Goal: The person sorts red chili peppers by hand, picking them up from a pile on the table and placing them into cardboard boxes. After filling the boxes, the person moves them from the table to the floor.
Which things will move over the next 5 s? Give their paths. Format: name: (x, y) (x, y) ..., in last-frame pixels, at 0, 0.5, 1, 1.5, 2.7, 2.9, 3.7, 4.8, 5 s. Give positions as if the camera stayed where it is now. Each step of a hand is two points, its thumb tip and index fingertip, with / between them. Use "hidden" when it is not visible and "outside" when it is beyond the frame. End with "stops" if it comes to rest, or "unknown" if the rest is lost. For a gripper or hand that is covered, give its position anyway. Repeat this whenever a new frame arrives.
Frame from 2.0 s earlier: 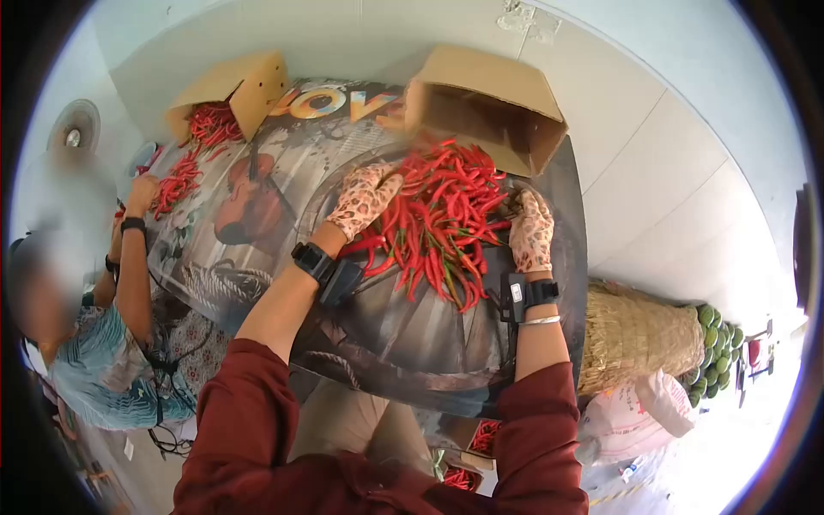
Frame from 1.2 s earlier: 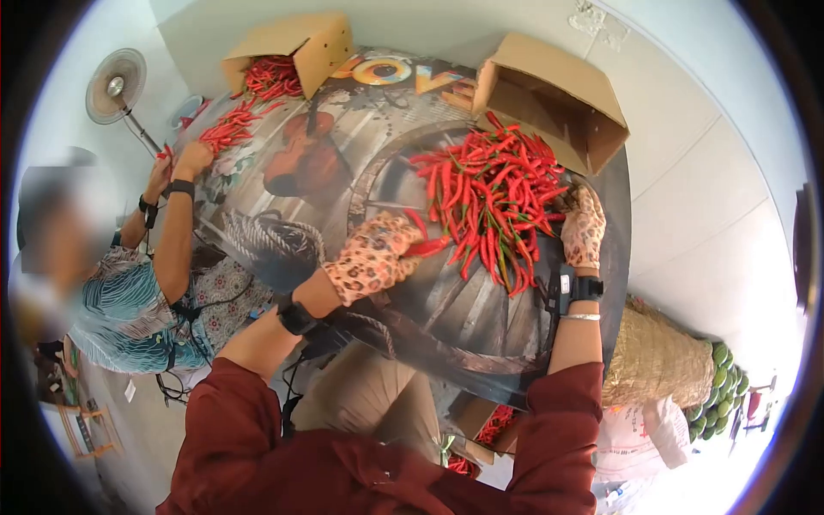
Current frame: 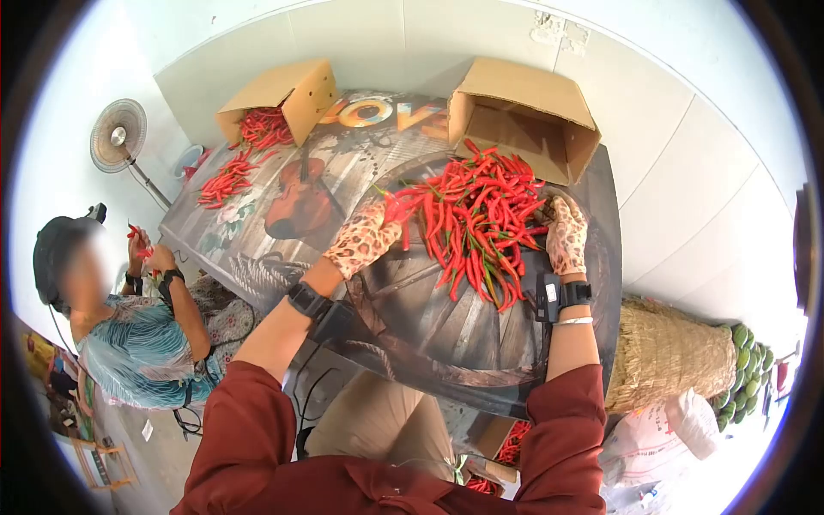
bunch of red chili peppers: (402, 206) (421, 206) (416, 218) (376, 185) (396, 175) (421, 166) (502, 192) (569, 473) (543, 451)
left hand: (397, 226)/(387, 203) (449, 233)/(415, 195) (419, 243)/(413, 206) (390, 197)/(382, 169) (414, 182)/(408, 173) (445, 176)/(437, 168) (490, 230)/(477, 176) (394, 313)/(389, 282) (393, 313)/(389, 283)
right hand: (558, 198)/(550, 191) (558, 198)/(550, 190) (558, 199)/(550, 191) (557, 199)/(549, 191) (580, 190)/(576, 176) (521, 181)/(509, 162) (482, 197)/(482, 180) (566, 466)/(576, 462) (534, 456)/(543, 453)

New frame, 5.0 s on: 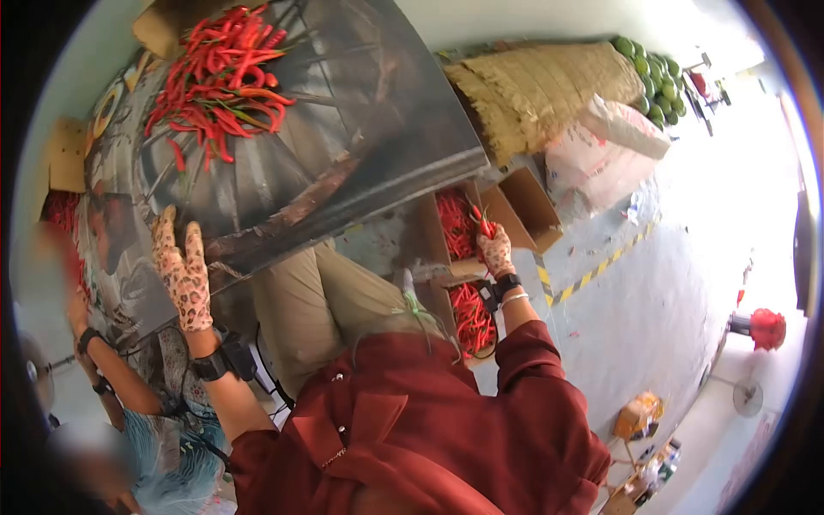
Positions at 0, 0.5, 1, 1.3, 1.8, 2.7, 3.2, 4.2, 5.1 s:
bunch of red chili peppers: hidden hidden hidden hidden hidden hidden (196, 132) (192, 128) (177, 146)
left hand: (192, 227)/(173, 208) (186, 232)/(166, 214) (181, 235)/(166, 220) (182, 236)/(169, 219) (172, 197)/(153, 180) (185, 147)/(177, 125) (215, 148)/(185, 112) (197, 142)/(183, 122) (181, 154)/(170, 140)
right hand: (479, 235)/(486, 227) (466, 218)/(468, 211) (254, 158)/(247, 155) (267, 2)/(268, 24) (278, 11)/(269, 28) (276, 18)/(258, 30) (273, 21)/(255, 32) unknown

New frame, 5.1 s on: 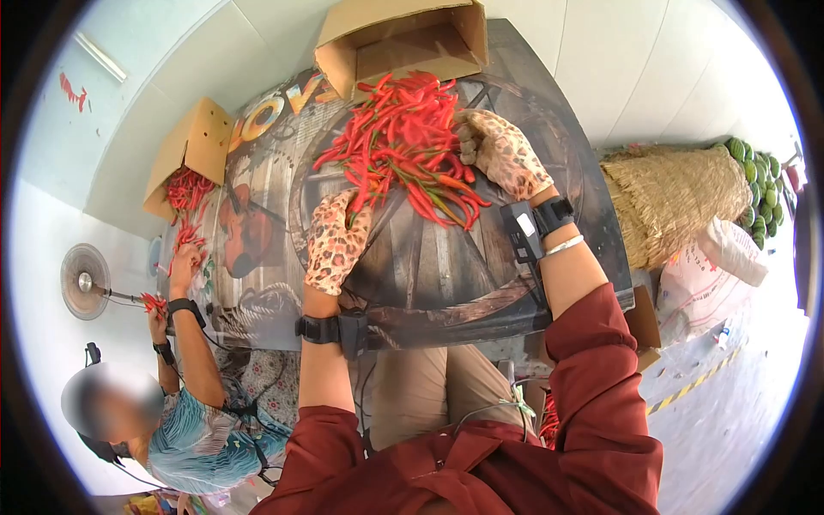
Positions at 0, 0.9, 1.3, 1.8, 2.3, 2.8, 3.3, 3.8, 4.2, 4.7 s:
bunch of red chili peppers: (358, 201) (334, 149) (334, 152) (336, 171) (313, 204) (295, 168) (339, 150) (331, 143) (291, 199) (297, 190)
left hand: (362, 212)/(351, 192) (330, 163)/(322, 137) (339, 171)/(328, 150) (343, 188)/(312, 163) (320, 212)/(309, 187) (304, 174)/(293, 159) (357, 160)/(319, 139) (349, 165)/(335, 155) (306, 211)/(298, 206) (312, 201)/(307, 192)

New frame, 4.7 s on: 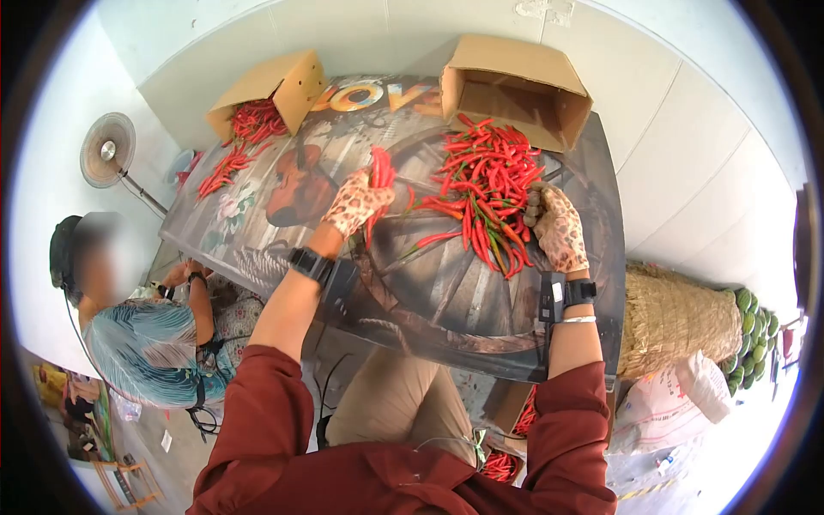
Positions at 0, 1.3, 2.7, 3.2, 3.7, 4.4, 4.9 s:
bunch of red chili peppers: (380, 178) (445, 205) (481, 162) (479, 179) (471, 171) (513, 197) (537, 200)
left hand: (392, 194)/(386, 183) (451, 250)/(455, 179) (484, 185)/(489, 170) (482, 187)/(480, 172) (472, 181)/(482, 160) (503, 220)/(509, 193) (513, 224)/(516, 183)
right hand: (547, 190)/(534, 186) (547, 192)/(535, 187) (533, 185)/(509, 161) (554, 181)/(538, 170) (520, 180)/(509, 161) (493, 200)/(489, 188) (512, 193)/(503, 184)

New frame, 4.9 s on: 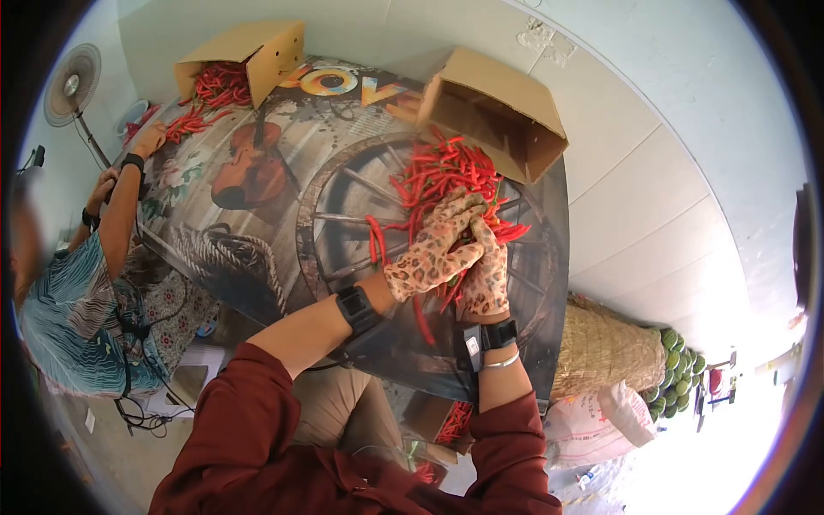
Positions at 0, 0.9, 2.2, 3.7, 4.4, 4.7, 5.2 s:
bunch of red chili peppers: (502, 233) (503, 245) (517, 247) (510, 251) (561, 416) (518, 443) (478, 420)
left hand: (474, 251)/(485, 212) (414, 348)/(431, 340) (368, 228)/(365, 221) (421, 250)/(407, 214) (415, 238)/(400, 198) (399, 231)/(395, 195) (409, 238)/(399, 198)
right hand: (480, 221)/(471, 210) (522, 220)/(506, 206) (533, 227)/(520, 219) (521, 225)/(508, 216) (570, 405)/(565, 395) (521, 433)/(523, 427) (482, 415)/(492, 415)

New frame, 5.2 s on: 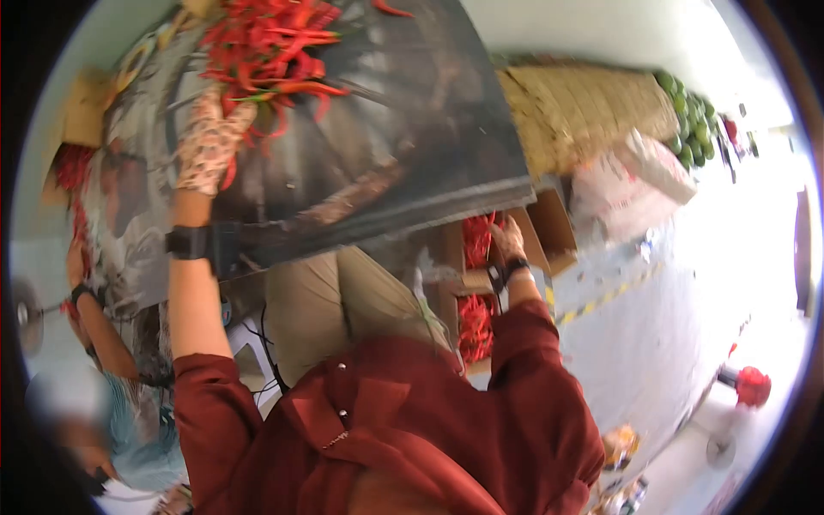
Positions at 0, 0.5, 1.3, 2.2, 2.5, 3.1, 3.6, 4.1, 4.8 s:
bunch of red and green chili peppers: hidden hidden (214, 104) (189, 105) (181, 111) (187, 104) (176, 115) (175, 114) (192, 92)
left hand: (246, 107)/(214, 85) (242, 109)/(213, 89) (218, 105)/(221, 98) (192, 96)/(204, 86) (183, 100)/(195, 89) (190, 98)/(200, 89) (174, 100)/(188, 87) (170, 120)/(158, 85) (170, 98)/(192, 65)
right hand: (492, 222)/(505, 216) (588, 170)/(570, 168) (259, 106)/(274, 65) (200, 143)/(195, 118) (217, 74)/(212, 59) (233, 100)/(204, 54) (203, 79)/(209, 50) (186, 146)/(172, 89) (195, 111)/(182, 76)

